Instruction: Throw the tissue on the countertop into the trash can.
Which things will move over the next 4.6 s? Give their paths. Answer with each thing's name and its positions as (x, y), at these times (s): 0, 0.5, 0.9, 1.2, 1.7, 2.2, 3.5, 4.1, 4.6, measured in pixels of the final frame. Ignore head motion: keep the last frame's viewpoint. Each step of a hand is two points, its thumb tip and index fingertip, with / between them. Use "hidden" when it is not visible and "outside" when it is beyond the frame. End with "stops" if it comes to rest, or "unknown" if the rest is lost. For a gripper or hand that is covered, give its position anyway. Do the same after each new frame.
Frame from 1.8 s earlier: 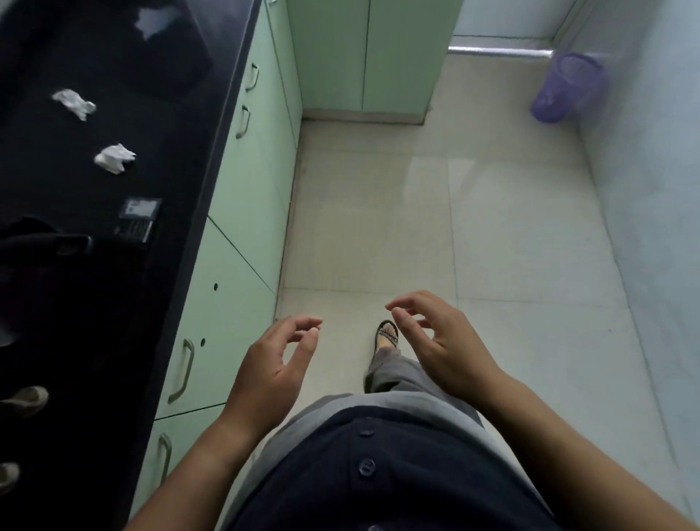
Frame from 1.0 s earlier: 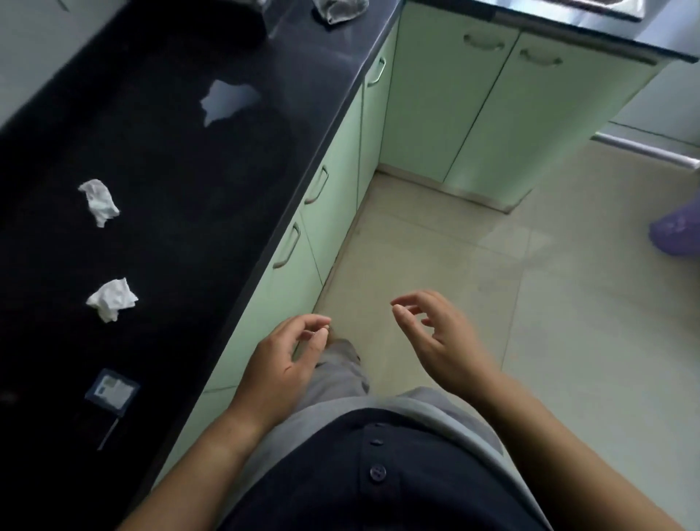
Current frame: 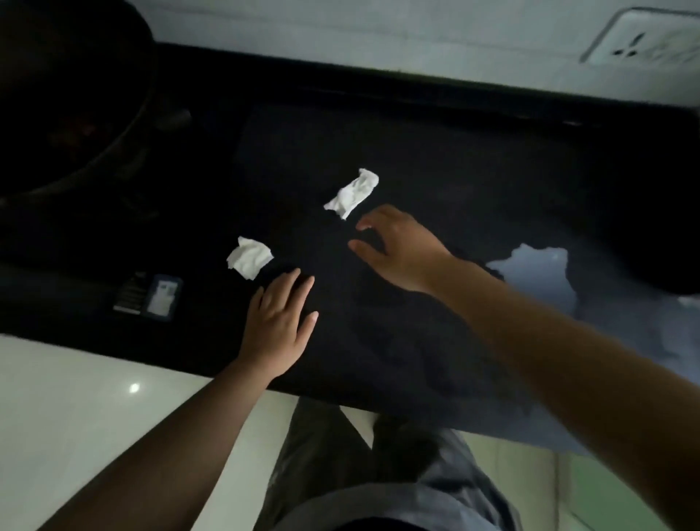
elongated crumpled white tissue: (352, 194) (343, 207) (346, 234) (276, 243) hidden hidden hidden hidden hidden
crumpled white tissue: (249, 257) (249, 257) (249, 257) (249, 257) (245, 251) (250, 273) outside outside outside
left hand: (314, 312)/(308, 283) (308, 311)/(307, 279) (308, 312)/(307, 280) (237, 292)/(237, 273) (195, 289)/(196, 268) (195, 291)/(197, 269) outside unknown
right hand: (351, 241)/(356, 225) (335, 218)/(334, 193) (339, 235)/(331, 229) (259, 247)/(251, 235) (225, 265)/(237, 235) (226, 268)/(243, 266) outside unknown

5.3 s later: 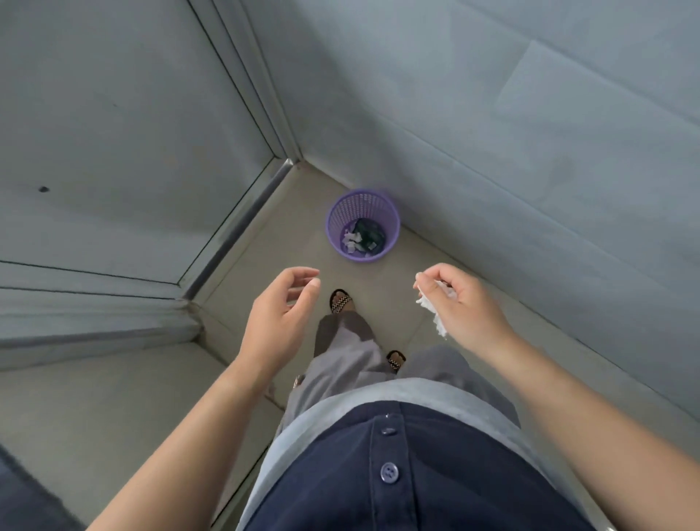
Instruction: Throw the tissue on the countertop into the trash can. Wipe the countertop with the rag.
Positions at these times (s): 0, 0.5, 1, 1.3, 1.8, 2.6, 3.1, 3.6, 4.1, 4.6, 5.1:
crumpled white tissue: (433, 307) (377, 208) (352, 228) (358, 235) (358, 235) (358, 235) hidden hidden hidden hidden hidden
left hand: (316, 279)/(322, 273) (308, 185)/(308, 188) (329, 218)/(323, 213) (330, 222)/(323, 216) (307, 155)/(309, 154) (193, 188)/(212, 178) (343, 503)/(330, 479) outside outside outside outside
right hand: (419, 274)/(419, 292) (362, 177)/(368, 188) (349, 217)/(355, 219) (356, 223)/(363, 221) (348, 161)/(350, 166) (297, 137)/(288, 151) (332, 371)/(334, 379) outside outside outside outside

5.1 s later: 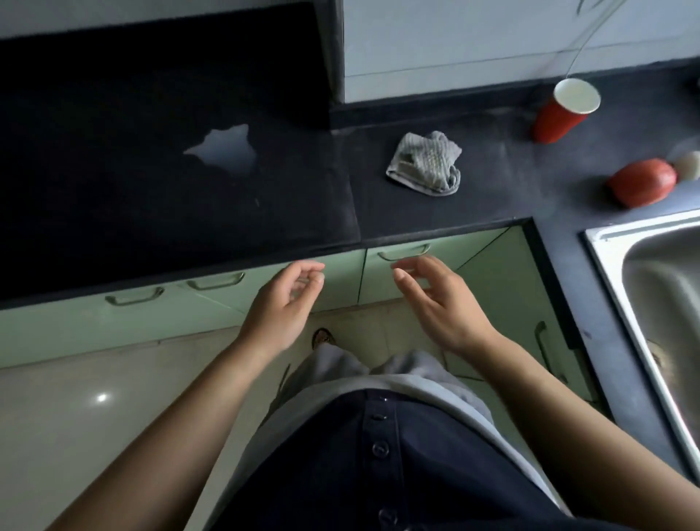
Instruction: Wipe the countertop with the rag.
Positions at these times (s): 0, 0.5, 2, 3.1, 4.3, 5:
gray rag: (425, 163) (418, 156) (279, 181) (242, 129) (177, 177) (167, 183)
left hand: (322, 277)/(328, 270) (335, 194)/(325, 168) (151, 178)/(151, 163) (148, 164)/(154, 148) (94, 199)/(93, 181) (95, 199)/(94, 182)
right hand: (396, 271)/(390, 270) (397, 149)/(405, 133) (256, 173)/(267, 161) (221, 112)/(233, 107) (157, 168)/(166, 158) (142, 171)/(149, 164)

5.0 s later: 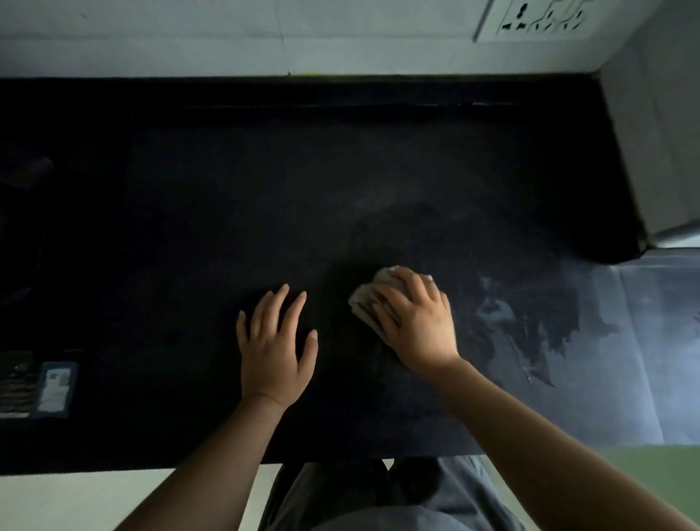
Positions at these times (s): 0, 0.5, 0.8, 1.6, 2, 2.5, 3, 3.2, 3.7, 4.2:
gray rag: (378, 298) (364, 285) (411, 278) (464, 335) (466, 287) (463, 309) (418, 332) (355, 305) (347, 280) (347, 356)
left hand: (313, 331)/(302, 297) (313, 330)/(302, 296) (315, 329)/(302, 295) (412, 428)/(367, 394) (412, 428)/(366, 396) (410, 429)/(367, 393) (288, 392)/(270, 349) (258, 386)/(237, 340) (251, 390)/(236, 344) (255, 397)/(245, 349)
right hand: (378, 302)/(378, 286) (365, 289)/(366, 274) (412, 278)/(413, 264) (469, 344)/(463, 324) (466, 286)/(464, 267) (467, 311)/(465, 292) (420, 336)/(423, 314) (353, 308)/(360, 289) (344, 280)/(354, 265) (345, 369)/(351, 342)

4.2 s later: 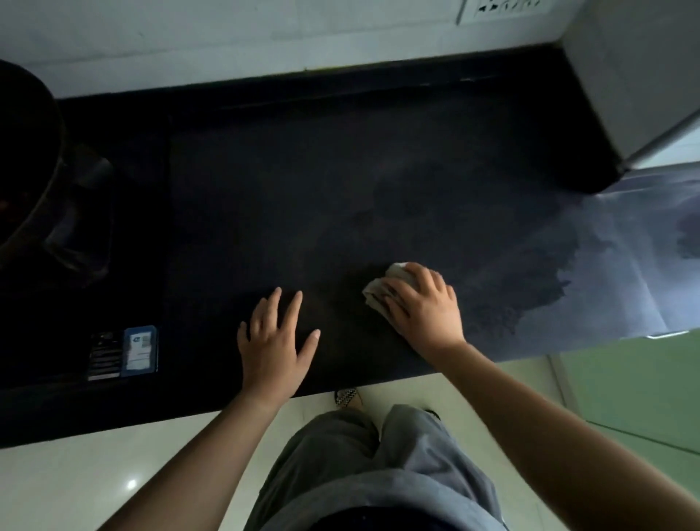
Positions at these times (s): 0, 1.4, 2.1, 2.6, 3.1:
gray rag: (388, 291) (535, 275) outside outside outside
left hand: (317, 332)/(298, 299) (455, 333)/(422, 306) outside/(627, 356) outside/(677, 281) outside/(653, 264)
right hand: (389, 300)/(390, 280) (539, 287)/(533, 270) outside outside outside

